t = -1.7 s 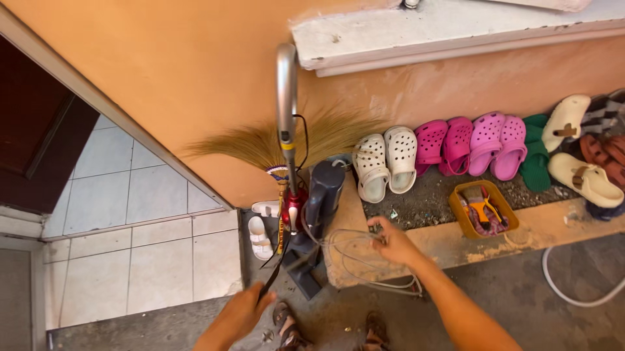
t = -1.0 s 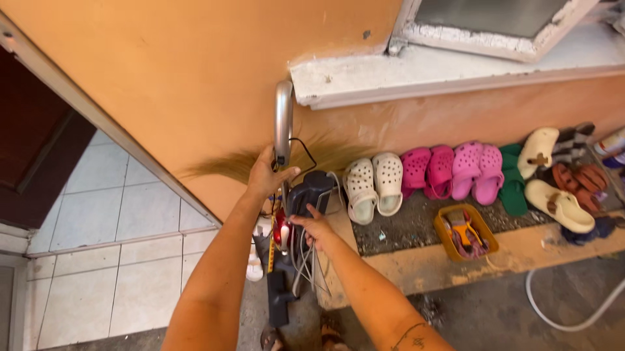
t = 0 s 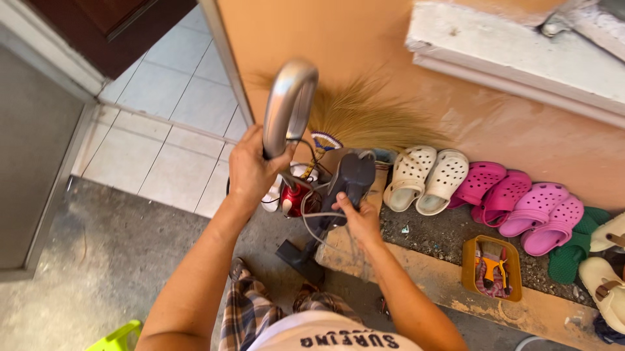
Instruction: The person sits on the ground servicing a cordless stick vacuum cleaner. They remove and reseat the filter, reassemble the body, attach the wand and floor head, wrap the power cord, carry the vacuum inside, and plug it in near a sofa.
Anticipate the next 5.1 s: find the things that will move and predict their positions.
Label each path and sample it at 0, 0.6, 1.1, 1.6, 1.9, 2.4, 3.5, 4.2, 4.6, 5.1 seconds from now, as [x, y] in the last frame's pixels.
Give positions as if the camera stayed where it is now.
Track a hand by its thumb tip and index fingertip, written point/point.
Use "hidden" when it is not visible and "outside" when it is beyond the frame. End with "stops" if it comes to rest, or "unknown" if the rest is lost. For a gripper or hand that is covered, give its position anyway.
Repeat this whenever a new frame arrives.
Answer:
red stick vacuum with silver handle: [296, 195] [166, 215] [36, 216] outside outside outside outside outside outside outside
dark grey stick vacuum: [349, 187] [265, 170] [88, 129] outside outside outside outside outside outside outside
light grey power cord: [327, 224] [263, 222] [111, 204] [5, 138] outside outside outside outside outside outside
left hand: [293, 146]/[279, 140] [80, 85]/[70, 80] outside unknown
right hand: [340, 195]/[336, 205] [274, 167]/[278, 183] [129, 112]/[157, 141] outside outside outside outside outside outside outside

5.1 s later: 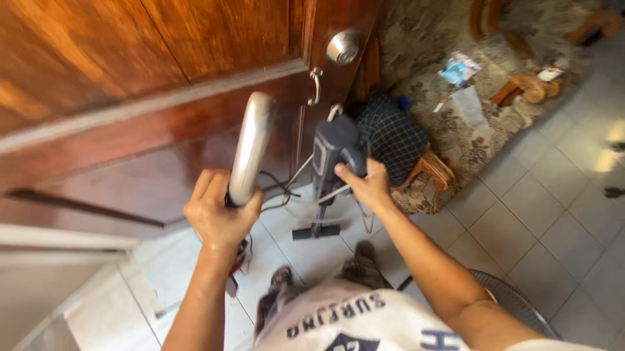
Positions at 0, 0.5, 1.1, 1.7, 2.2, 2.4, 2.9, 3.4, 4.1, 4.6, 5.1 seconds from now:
red stick vacuum with silver handle: [237, 255] [180, 205] [304, 189] [310, 205] [314, 192] [319, 193] [329, 215] [344, 218] [317, 191] [312, 179] [310, 178]
dark grey stick vacuum: [335, 156] [317, 149] [345, 149] [372, 163] [363, 173] [373, 172] [388, 179] [377, 185] [362, 178] [395, 172] [365, 170]
light grey power cord: [317, 200] [339, 185] [317, 187] [322, 198] [325, 195] [326, 198] [326, 201] [356, 193] [317, 185] [336, 176] [323, 169]
left hand: [251, 183]/[236, 179] [296, 142]/[274, 134] [271, 136]/[261, 144] [288, 145]/[273, 142] [330, 123]/[318, 111] [324, 123]/[312, 112] [320, 150]/[310, 138] [348, 147]/[338, 125] [327, 111]/[320, 97] [337, 106]/[331, 89] [337, 118]/[330, 100]
right hand: [338, 168]/[344, 170] [337, 158]/[346, 161] [328, 167]/[334, 166] [334, 167]/[339, 169] [334, 178]/[340, 177] [340, 180]/[346, 180] [341, 187]/[346, 186] [330, 188]/[334, 191] [333, 187]/[335, 186] [356, 187]/[357, 190] [327, 185]/[331, 185]

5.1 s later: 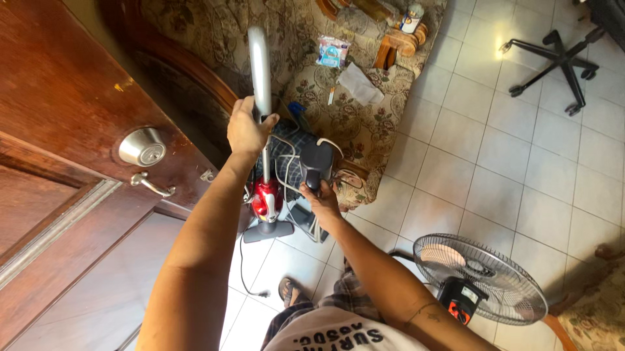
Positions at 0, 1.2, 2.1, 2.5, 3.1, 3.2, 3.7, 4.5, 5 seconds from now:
red stick vacuum with silver handle: [267, 197] [279, 174] stops
dark grey stick vacuum: [316, 168] [339, 169] [346, 177] [345, 164] [334, 155] stops
light grey power cord: [290, 171] [310, 190] [309, 145] [328, 104] [334, 181] [340, 182] [333, 139] [324, 149] [321, 137]
left hand: [276, 117]/[259, 102] [261, 174]/[243, 165] outside outside [311, 193]/[298, 185] [317, 194]/[305, 185] [322, 181]/[314, 175] [339, 184]/[310, 168] [322, 163]/[316, 155]
right hand: [301, 185]/[305, 183] [314, 207]/[315, 195] [321, 212]/[319, 198] [314, 200]/[316, 188] [340, 184]/[344, 168] [351, 173]/[354, 155] [334, 98]/[328, 84] [324, 101]/[326, 108] [336, 145]/[309, 129]

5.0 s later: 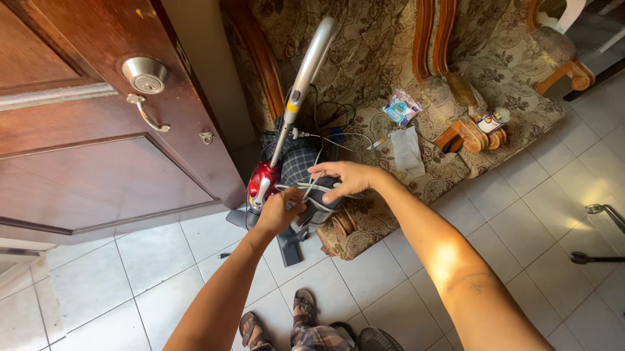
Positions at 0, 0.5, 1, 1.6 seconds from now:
light grey power cord: [312, 187] [335, 185] [334, 169] [334, 169]
left hand: [302, 206]/[301, 195] [322, 152]/[327, 139] [265, 185]/[259, 175] [299, 253]/[289, 217]
right hand: [324, 200]/[308, 168] [341, 173]/[348, 140] [377, 160]/[385, 144] [292, 237]/[267, 217]

